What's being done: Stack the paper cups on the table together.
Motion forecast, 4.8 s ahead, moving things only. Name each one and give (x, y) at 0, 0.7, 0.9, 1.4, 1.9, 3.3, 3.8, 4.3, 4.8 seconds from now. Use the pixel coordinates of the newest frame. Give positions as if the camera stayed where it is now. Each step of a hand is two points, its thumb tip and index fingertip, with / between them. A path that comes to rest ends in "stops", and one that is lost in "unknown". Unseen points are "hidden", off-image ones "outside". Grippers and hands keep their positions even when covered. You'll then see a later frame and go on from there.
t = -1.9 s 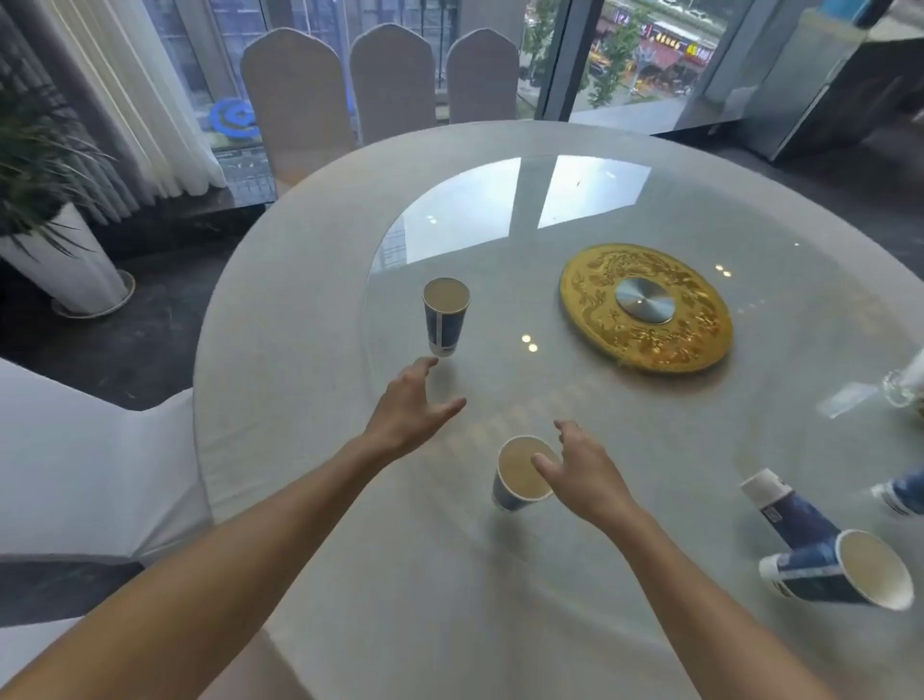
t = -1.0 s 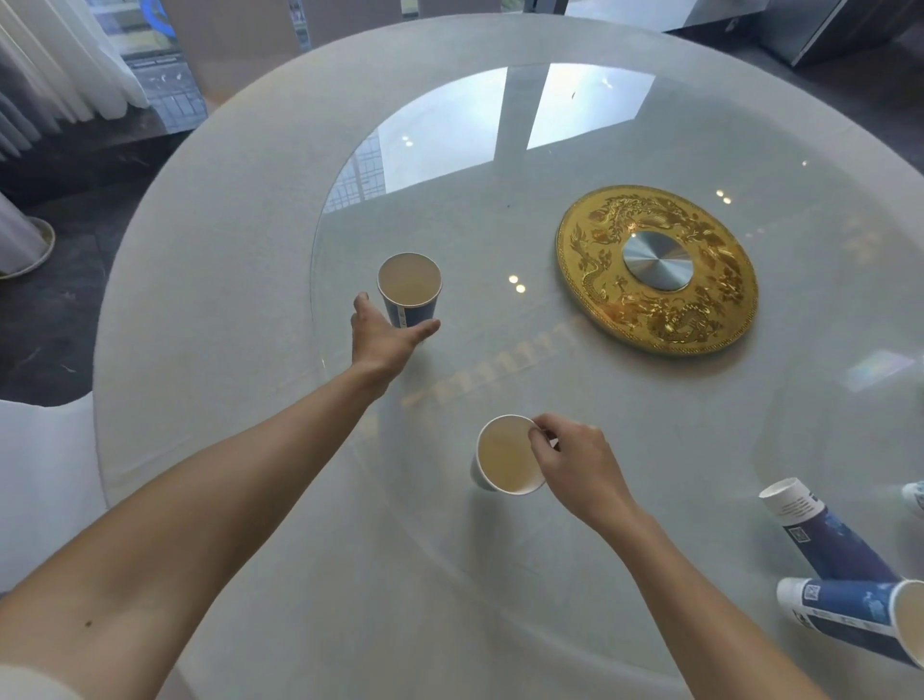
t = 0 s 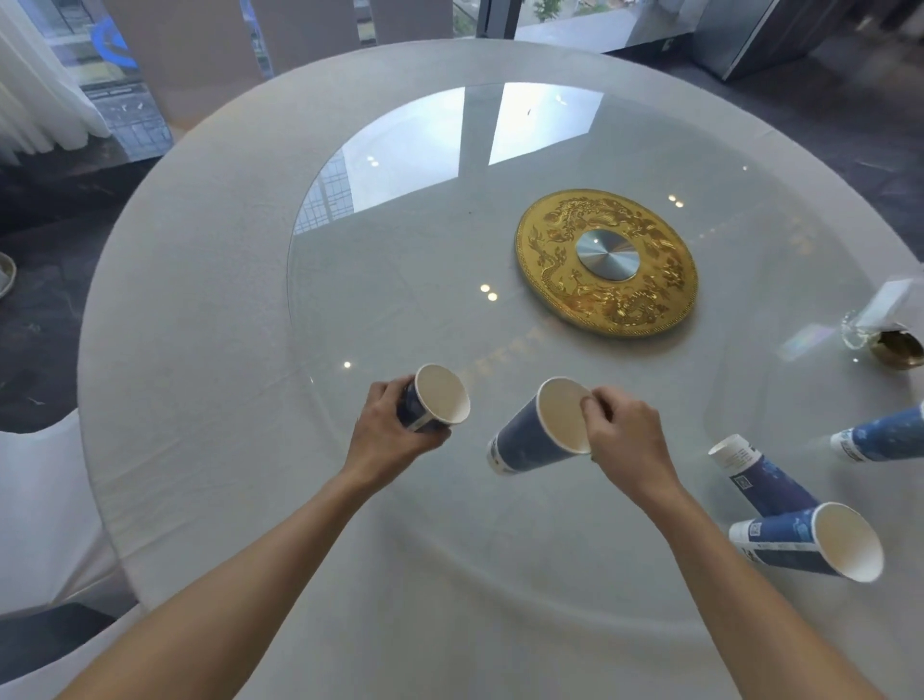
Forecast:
blue paper cup: (432, 398) (545, 580) (581, 612) (695, 682) outside (747, 575) (727, 573) (729, 606) (688, 613)
blue paper cup: (543, 427) (604, 567) (609, 599) (704, 667) (822, 694) (741, 565) (720, 563) (722, 593) (678, 598)
blue paper cup: (808, 541) (808, 541) (808, 541) (808, 541) (808, 541) (798, 519) (762, 552) (690, 572) (653, 573)
blue paper cup: (762, 479) (762, 479) (762, 479) (762, 479) (762, 479) (762, 479) (762, 479) (762, 479) (745, 523)
left hand: (450, 437)/(423, 386) (561, 626)/(564, 530) (598, 656)/(593, 556) outside/(696, 625) outside/(790, 645) (732, 606)/(707, 532) (724, 611)/(696, 531) (732, 650)/(691, 553) (690, 655)/(646, 559)
right hand: (593, 399)/(591, 421) (652, 553)/(637, 543) (645, 593)/(622, 580) (749, 674)/(728, 643) (855, 681)/(827, 634) (906, 561)/(881, 577) (856, 579)/(837, 598) (743, 585)/(718, 575) (747, 561)/(742, 560)

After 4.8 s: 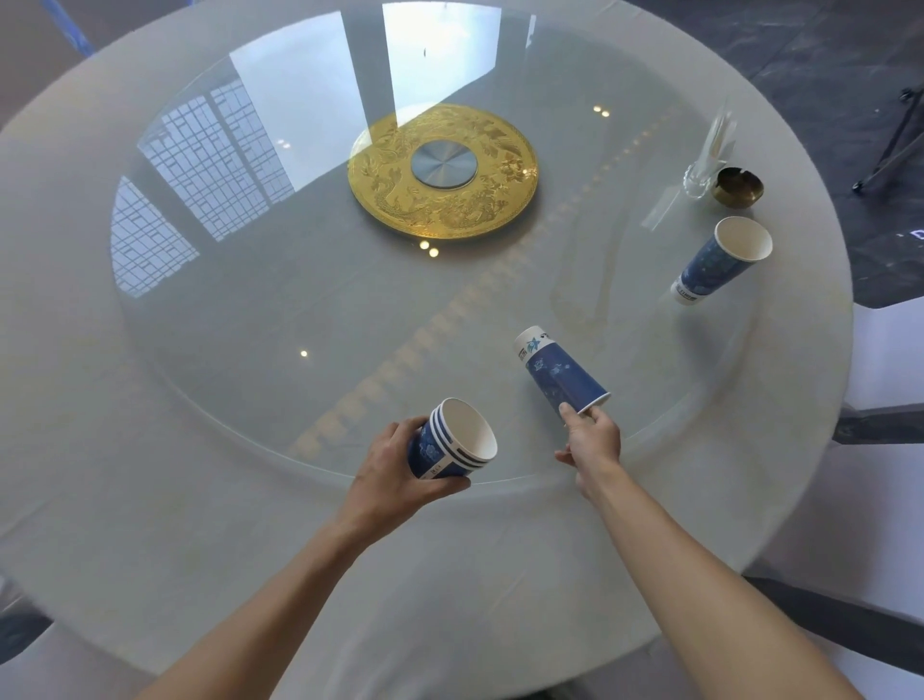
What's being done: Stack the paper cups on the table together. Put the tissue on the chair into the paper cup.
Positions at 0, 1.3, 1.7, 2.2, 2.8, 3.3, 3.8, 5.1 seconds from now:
blue paper cup: (440, 446) outside outside outside outside outside outside outside
blue paper cup: (452, 440) outside outside outside outside outside outside outside
blue paper cup: (462, 433) outside outside outside outside (631, 692) outside outside
blue paper cup: (562, 374) outside outside outside outside outside outside outside
crumpled white tissue: hidden hidden hidden hidden (654, 647) (654, 647) (692, 666) hidden
left hand: (467, 485)/(438, 419) outside outside outside outside outside/(621, 687) outside outside
right hand: (565, 406)/(569, 408) outside outside outside outside (653, 666)/(640, 621) (692, 666)/(682, 648) outside

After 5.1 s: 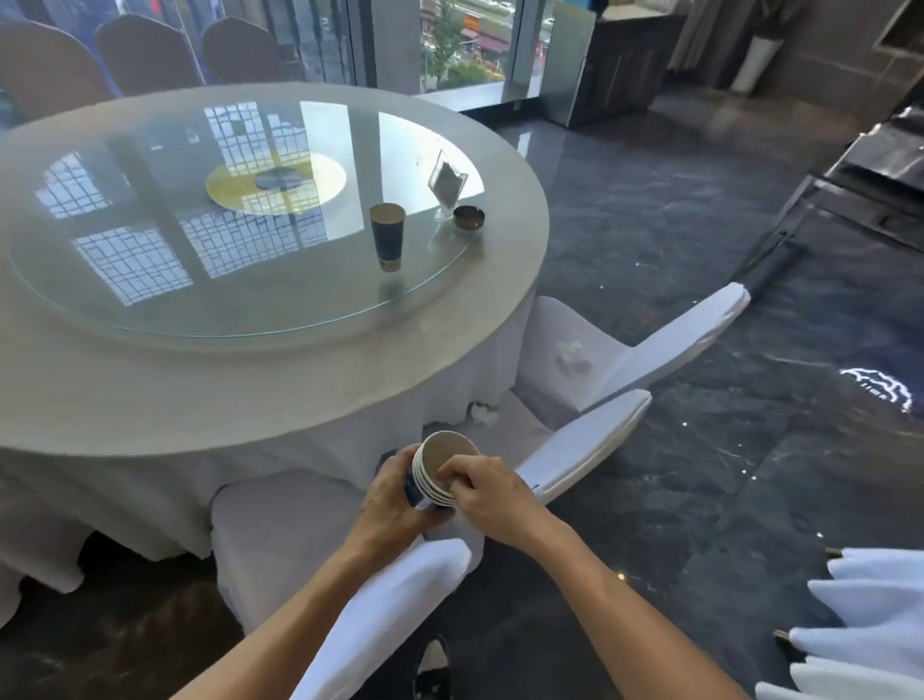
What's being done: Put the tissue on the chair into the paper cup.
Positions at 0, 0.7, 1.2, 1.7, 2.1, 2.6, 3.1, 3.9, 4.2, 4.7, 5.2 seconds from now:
blue paper cup: (429, 478) (527, 394) (503, 399) (492, 414) (494, 427) (541, 359) (595, 324) (572, 344) (561, 352) (579, 335) (623, 266)
blue paper cup: (436, 472) (531, 389) (506, 394) (493, 410) (495, 423) (542, 355) (595, 321) (572, 341) (561, 349) (579, 332) (623, 263)
blue paper cup: (442, 468) (534, 385) (507, 390) (494, 407) (497, 420) (543, 353) (596, 319) (573, 339) (561, 347) (579, 330) (624, 260)
blue paper cup: (448, 462) (537, 380) (508, 385) (495, 403) (498, 416) (544, 350) (597, 316) (573, 336) (561, 345) (579, 328) (624, 258)
crumpled white tissue: (484, 414) (484, 414) (484, 414) (484, 414) (498, 426) (542, 337) hidden hidden hidden hidden hidden
crumpled white tissue: (572, 357) (572, 357) (572, 357) (572, 357) (572, 357) (572, 357) (572, 357) (572, 357) (567, 353) (580, 316) (624, 247)
left hand: (454, 514)/(434, 452) (557, 410)/(517, 383) (529, 405)/(491, 391) (513, 415)/(479, 410) (515, 429)/(482, 423) (566, 361)/(530, 355) (620, 329)/(585, 313) (591, 345)/(559, 340) (579, 354)/(549, 349) (598, 336)/(566, 331) (646, 269)/(611, 256)
right hand: (452, 478)/(436, 479) (552, 366)/(541, 374) (531, 372)/(518, 370) (506, 407)/(478, 404) (504, 419)/(496, 422) (544, 341)/(547, 341) (606, 324)/(596, 332) (585, 338)/(570, 332) (578, 354)/(565, 350) (580, 314)/(578, 312) (630, 247)/(624, 248)

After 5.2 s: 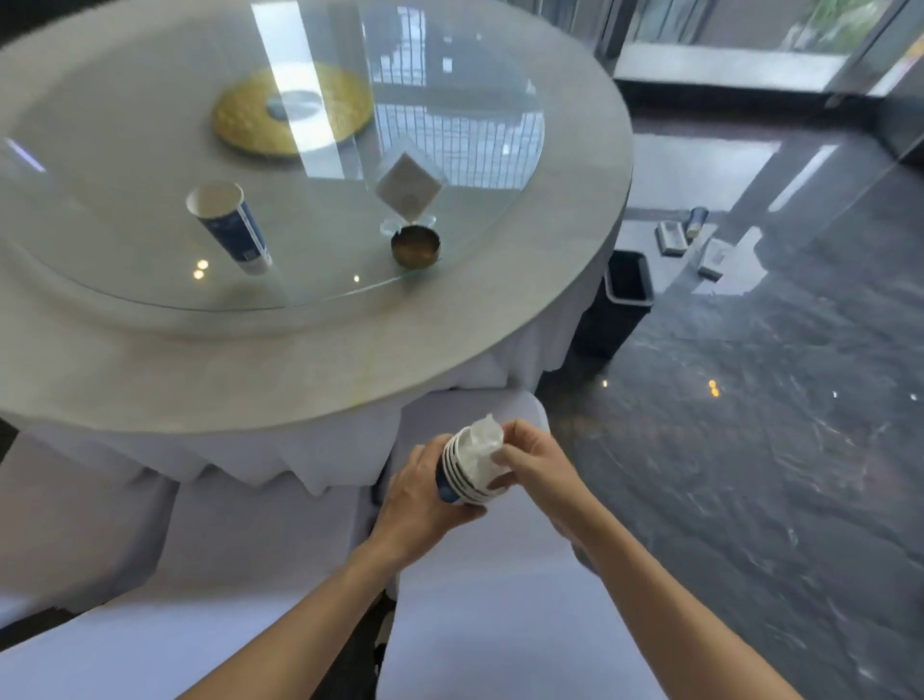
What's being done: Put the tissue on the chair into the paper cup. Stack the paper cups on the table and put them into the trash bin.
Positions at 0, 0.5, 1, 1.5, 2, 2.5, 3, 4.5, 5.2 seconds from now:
blue paper cup: (458, 473) (669, 550) (748, 459) (718, 323) (661, 251) (563, 258) (438, 273) (338, 170) (586, 138)
blue paper cup: (465, 469) (678, 546) (755, 453) (719, 316) (659, 243) (558, 253) (428, 270) (312, 159) (574, 126)
blue paper cup: (471, 465) (684, 542) (761, 449) (720, 311) (657, 238) (554, 249) (422, 266) (293, 150) (567, 117)
blue paper cup: (476, 462) (691, 537) (768, 441) (721, 305) (655, 232) (551, 245) (413, 263) (270, 138) (556, 106)
blue paper cup: (230, 225) (230, 225) (230, 225) (230, 225) (230, 225) (230, 225) (230, 225) (370, 231) (597, 213)
crumpled white tissue: (484, 445) (562, 402) (648, 355) (728, 311) (668, 237) (563, 248) (423, 262) hidden hidden
left hand: (487, 512)/(463, 441) (735, 603)/(686, 507) (816, 491)/(752, 417) (773, 338)/(701, 296) (718, 244)/(654, 226) (608, 232)/(535, 236) (459, 235)/(391, 265) (327, 94)/(265, 141) (618, 85)/(552, 93)
right hand: (495, 452)/(484, 445) (733, 555)/(717, 564) (799, 467)/(790, 485) (746, 311)/(737, 303) (671, 229)/(657, 234) (571, 228)/(560, 237) (398, 208)/(393, 218) (395, 242)/(365, 229) (622, 220)/(590, 202)

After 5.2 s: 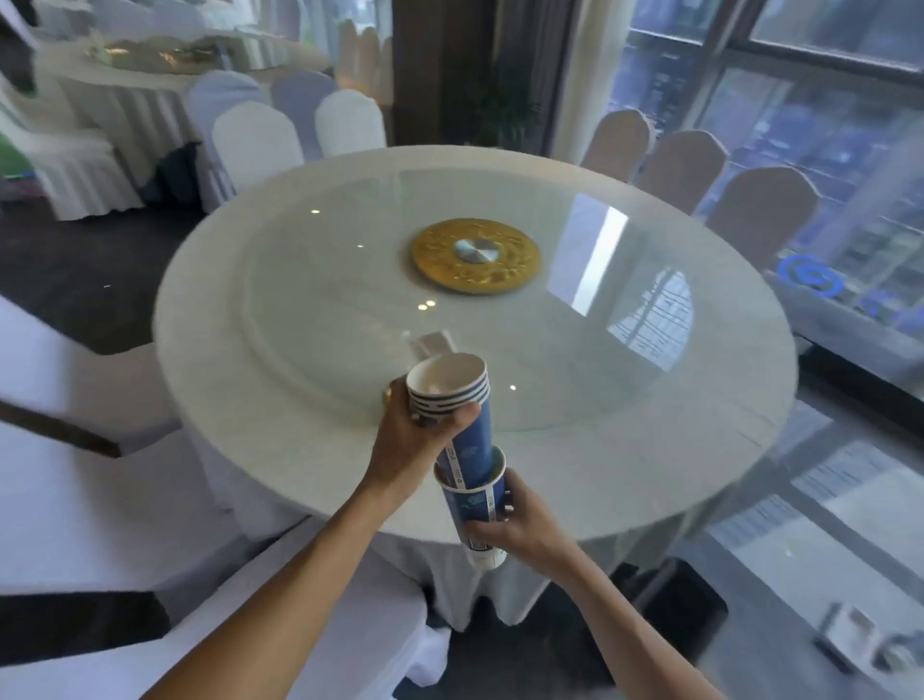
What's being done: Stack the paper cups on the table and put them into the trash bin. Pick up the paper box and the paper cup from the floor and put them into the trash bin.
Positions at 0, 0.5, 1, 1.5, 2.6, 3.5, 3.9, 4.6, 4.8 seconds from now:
blue paper cup: (459, 430) (744, 601) (824, 615) (777, 613) (689, 611) hidden hidden hidden hidden
blue paper cup: (455, 411) (743, 587) (824, 612) (778, 612) (689, 611) hidden hidden hidden hidden
blue paper cup: (452, 400) (741, 578) (825, 611) (778, 612) (689, 611) hidden hidden hidden hidden
blue paper cup: (448, 384) (741, 569) (825, 610) (778, 611) (689, 611) hidden hidden hidden hidden
blue paper cup: (475, 505) (761, 647) (829, 627) (779, 614) (689, 611) hidden hidden hidden hidden
crumpled white tissue: hidden (736, 580) (822, 617) (773, 614) (689, 613) hidden hidden hidden hidden
left hand: (477, 410)/(444, 371) (811, 597)/(764, 563) (796, 593)/(812, 591) (760, 602)/(762, 598) (679, 633)/(691, 634) outside outside outside outside/(907, 650)
right hand: (468, 534)/(476, 489) (739, 651)/(749, 615) (836, 654)/(824, 616) (787, 595)/(771, 592) (714, 646)/(704, 652) outside outside outside outside

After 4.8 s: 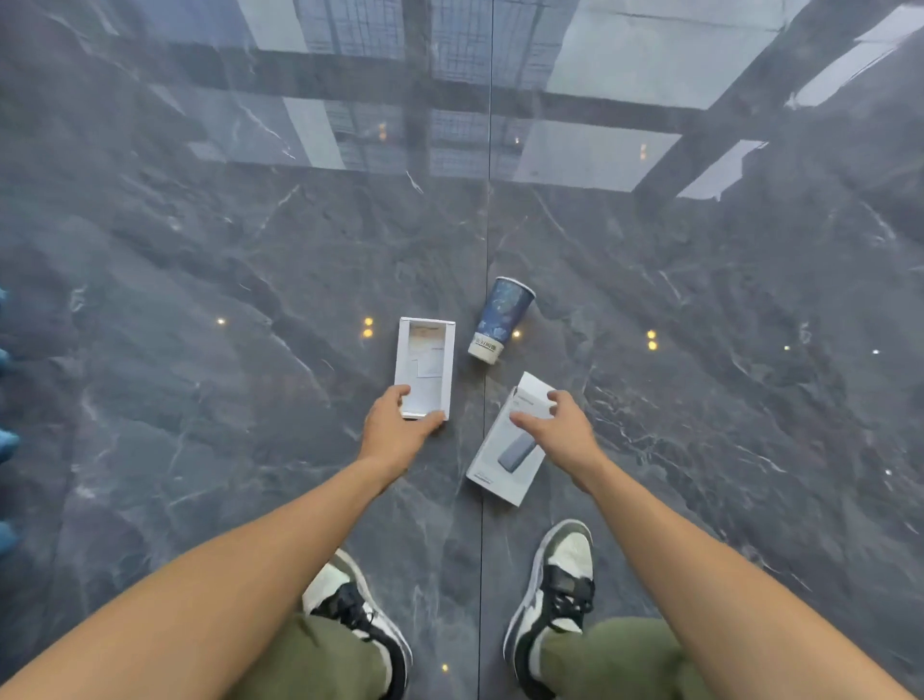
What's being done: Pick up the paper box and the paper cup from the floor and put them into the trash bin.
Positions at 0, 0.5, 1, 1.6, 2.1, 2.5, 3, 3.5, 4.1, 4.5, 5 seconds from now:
open white box tray: (424, 369) (426, 368) (453, 376) (506, 420) (511, 412) (510, 371) (463, 330) (283, 319) hidden hidden hidden
white printed paper box: (514, 442) (514, 442) (514, 442) (514, 442) (499, 437) (493, 399) (451, 363) (209, 423) hidden hidden hidden
blue paper cup: (501, 318) (503, 314) (546, 314) (595, 408) (581, 391) (572, 353) (521, 308) (341, 198) hidden hidden hidden
left hand: (441, 413)/(408, 391) (419, 378)/(397, 371) (429, 369)/(422, 365) (500, 413)/(489, 403) (504, 400)/(490, 389) (511, 361)/(498, 352) (455, 310)/(424, 316) (199, 235)/(186, 290) unknown
right hand: (513, 413)/(548, 395) (474, 336)/(508, 337) (517, 335)/(541, 337) (575, 419)/(567, 418) (565, 405)/(555, 398) (555, 378)/(552, 367) (517, 317)/(518, 315) (182, 187)/(328, 192) unknown

